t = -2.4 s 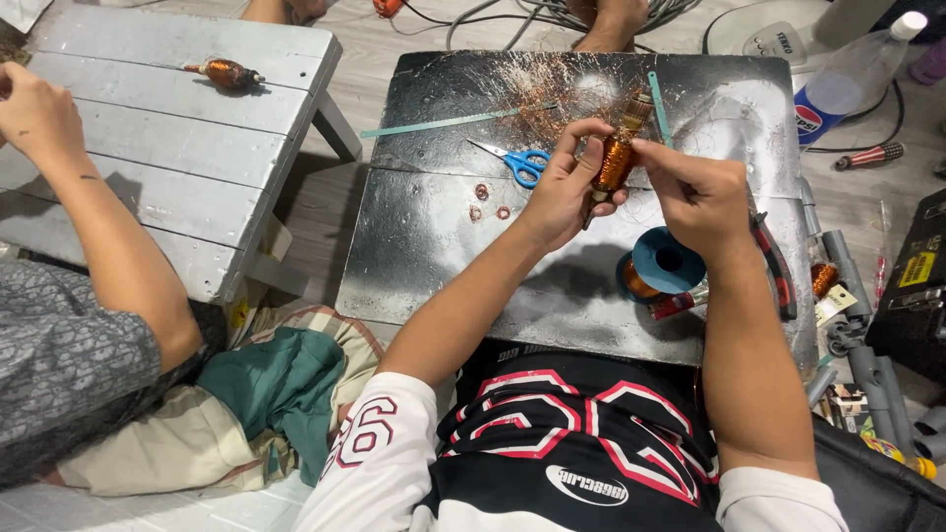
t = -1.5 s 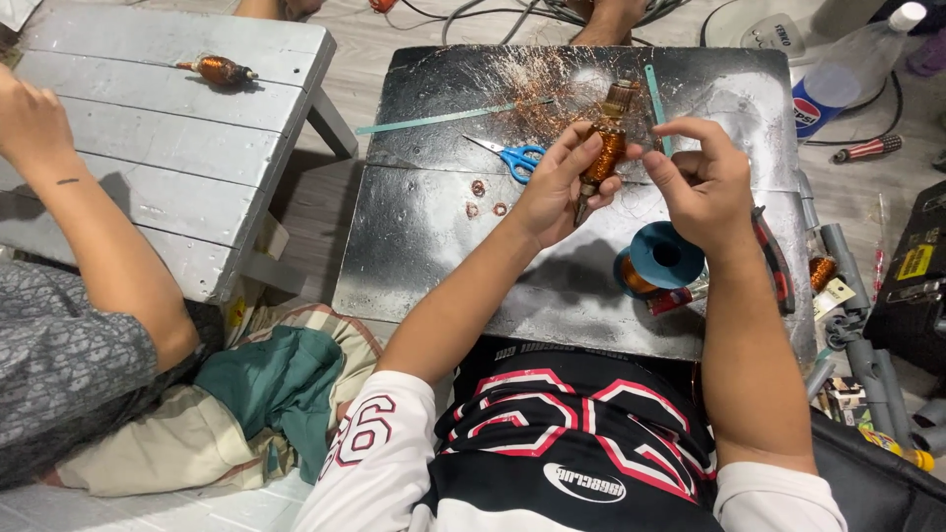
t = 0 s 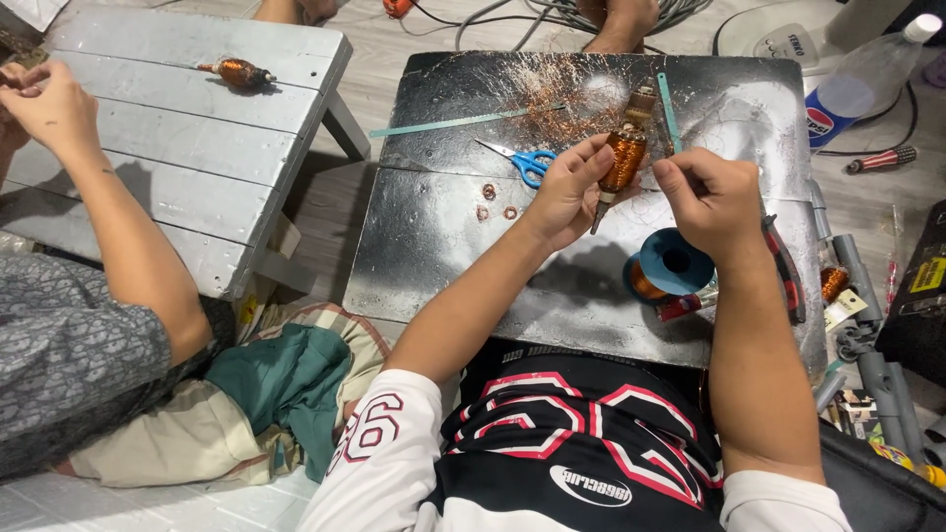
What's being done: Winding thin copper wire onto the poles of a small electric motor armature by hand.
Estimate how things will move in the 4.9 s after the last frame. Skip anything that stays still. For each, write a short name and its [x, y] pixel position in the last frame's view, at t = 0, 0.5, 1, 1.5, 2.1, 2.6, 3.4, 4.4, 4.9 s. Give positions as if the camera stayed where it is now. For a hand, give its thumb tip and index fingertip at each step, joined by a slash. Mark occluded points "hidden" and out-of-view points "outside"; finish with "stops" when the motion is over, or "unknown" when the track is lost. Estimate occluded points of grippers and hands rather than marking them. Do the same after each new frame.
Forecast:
copper-wound motor armature: [624, 158] [613, 157] [620, 147] [614, 156] [620, 165] [609, 160] [612, 154] [600, 147] [616, 157]
left hand: [609, 148]/[624, 137] [610, 146]/[622, 149] [597, 132]/[620, 135] [603, 144]/[622, 133] [590, 159]/[624, 143] [592, 136]/[628, 150] [595, 142]/[607, 134] [590, 131]/[609, 131] [596, 142]/[624, 139]
right hand: [659, 155]/[663, 180] [661, 153]/[663, 180] [662, 151]/[664, 178] [659, 155]/[663, 179] [666, 157]/[672, 174] [663, 158]/[671, 179] [670, 155]/[674, 179] [680, 153]/[685, 169] [683, 155]/[687, 164]

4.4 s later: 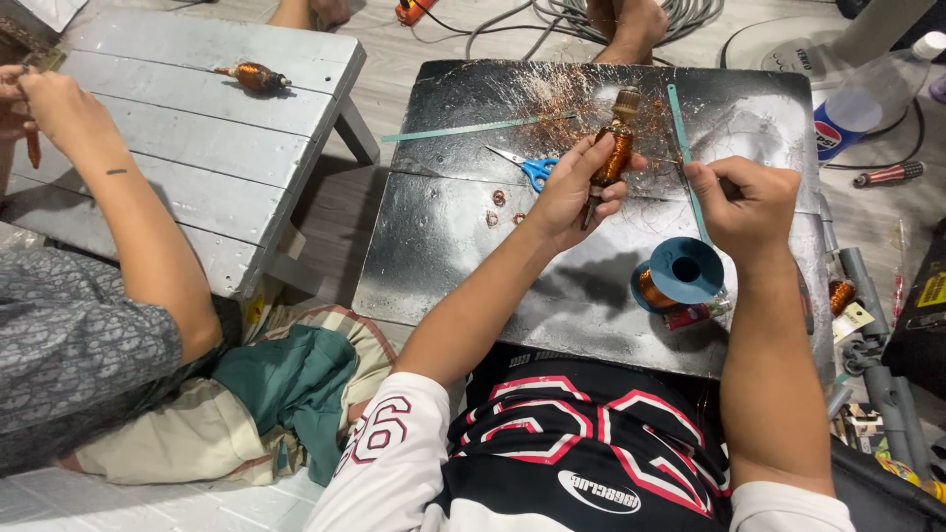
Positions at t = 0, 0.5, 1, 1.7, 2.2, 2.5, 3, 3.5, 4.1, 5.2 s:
copper-wound motor armature: [612, 155] [628, 166] [626, 166] [635, 166] [635, 170] [624, 158] [597, 153] [608, 160] [603, 164] [584, 160]
left hand: [603, 140]/[621, 140] [608, 150]/[635, 148] [627, 156]/[649, 164] [615, 139]/[650, 157] [624, 161]/[650, 160] [607, 141]/[630, 137] [572, 124]/[623, 133] [581, 128]/[629, 138] [592, 140]/[626, 143] [616, 157]/[603, 150]
right hand: [692, 162]/[696, 178] [694, 165]/[698, 174] [686, 162]/[693, 175] [691, 162]/[696, 172] [687, 160]/[695, 169] [686, 154]/[697, 179] [696, 149]/[709, 189] [709, 145]/[727, 180] [711, 146]/[716, 162] [692, 163]/[688, 167]

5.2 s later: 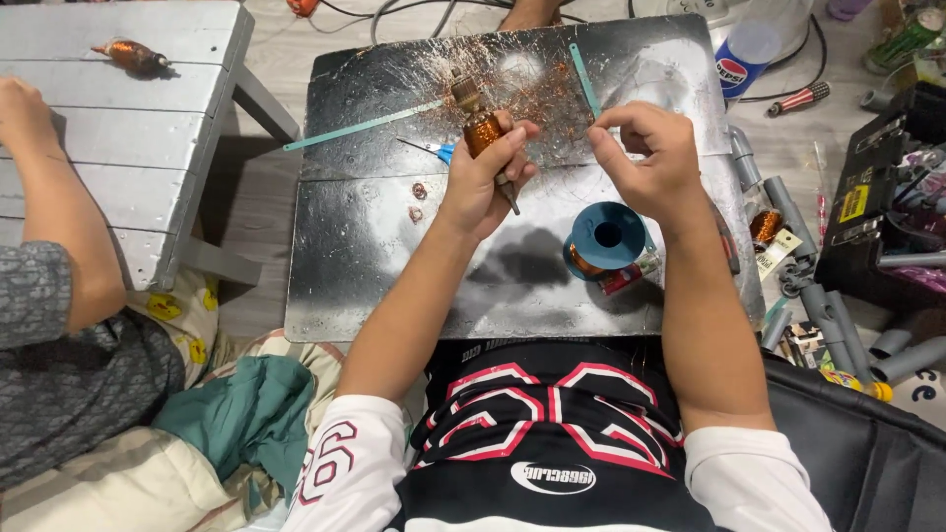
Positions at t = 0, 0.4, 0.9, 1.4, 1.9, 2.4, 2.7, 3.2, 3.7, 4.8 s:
copper-wound motor armature: [485, 139] [482, 141] [491, 145] [497, 140] [506, 139] [515, 134] [516, 135] [516, 140] [513, 138] [516, 132]
left hand: [516, 131]/[503, 125] [519, 138]/[502, 126] [526, 151]/[521, 129] [525, 150]/[509, 131] [523, 154]/[529, 112] [493, 122]/[525, 122] [490, 111]/[544, 119] [533, 151]/[546, 134] [533, 150]/[523, 139] [486, 110]/[526, 117]
right hand: [589, 129]/[586, 133] [591, 122]/[593, 123] [617, 109]/[616, 108] [616, 102]/[619, 104] [616, 101]/[620, 104] [611, 105]/[614, 107] [606, 108]/[609, 110] [598, 117]/[601, 118] [600, 118]/[602, 118] [579, 125]/[579, 130]

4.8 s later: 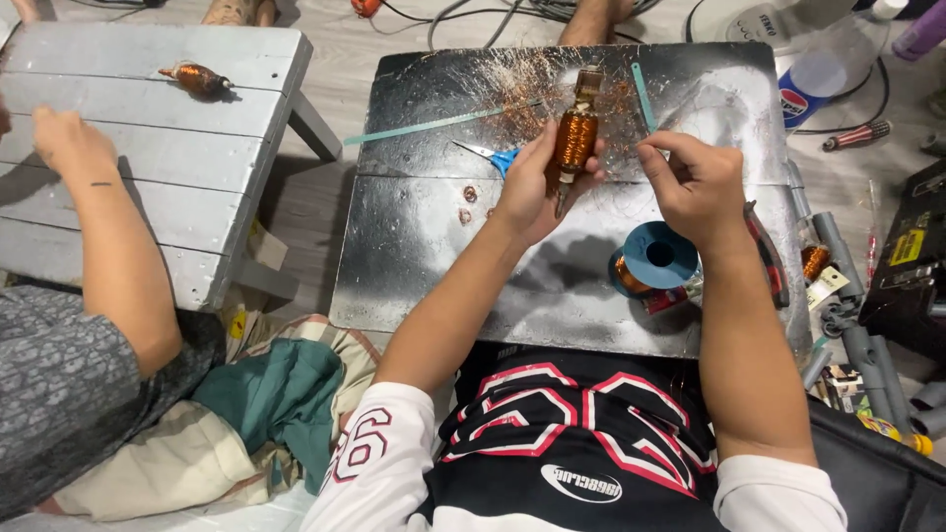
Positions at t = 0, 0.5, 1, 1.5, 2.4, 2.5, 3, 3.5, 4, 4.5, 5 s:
copper-wound motor armature: [575, 142] [586, 146] [586, 148] [586, 149] [587, 152] [589, 151] [580, 150] [595, 150] [586, 150] stops
left hand: [548, 119]/[586, 128] [571, 132]/[592, 130] [571, 126]/[598, 132] [563, 126]/[593, 140] [580, 146]/[597, 136] [574, 143]/[595, 131] [577, 141]/[595, 140] [568, 134]/[602, 130] [577, 138]/[598, 136] [558, 126]/[592, 129] [576, 142]/[592, 129]
right hand: [641, 139]/[640, 144] [645, 140]/[640, 148] [636, 146]/[631, 159] [641, 145]/[645, 158] [643, 150]/[651, 157] [646, 151]/[651, 158] [642, 150]/[650, 157] [643, 153]/[651, 159] [640, 146]/[650, 168] [642, 141]/[652, 166] [639, 145]/[653, 157]

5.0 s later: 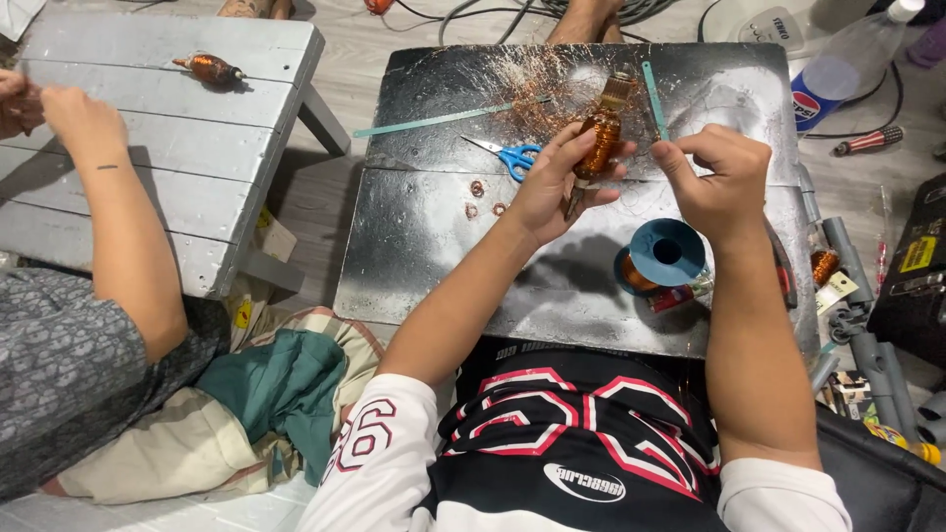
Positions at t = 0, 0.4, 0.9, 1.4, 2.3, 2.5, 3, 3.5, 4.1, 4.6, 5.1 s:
left hand: [589, 138]/[605, 125] [578, 119]/[609, 127] [587, 134]/[605, 129] [583, 130]/[604, 110] [585, 130]/[604, 130] [580, 129]/[600, 130] [575, 115]/[620, 133] [598, 133]/[610, 131] [594, 138]/[611, 120] [593, 133]/[615, 132] [609, 145]/[615, 142]
right hand: [653, 141]/[667, 154] [652, 136]/[662, 164] [649, 139]/[657, 165] [647, 140]/[651, 166] [648, 141]/[656, 167] [646, 141]/[654, 166] [648, 135]/[657, 164] [650, 137]/[659, 164] [650, 139]/[655, 168] [647, 142]/[651, 168] [639, 148]/[642, 172]

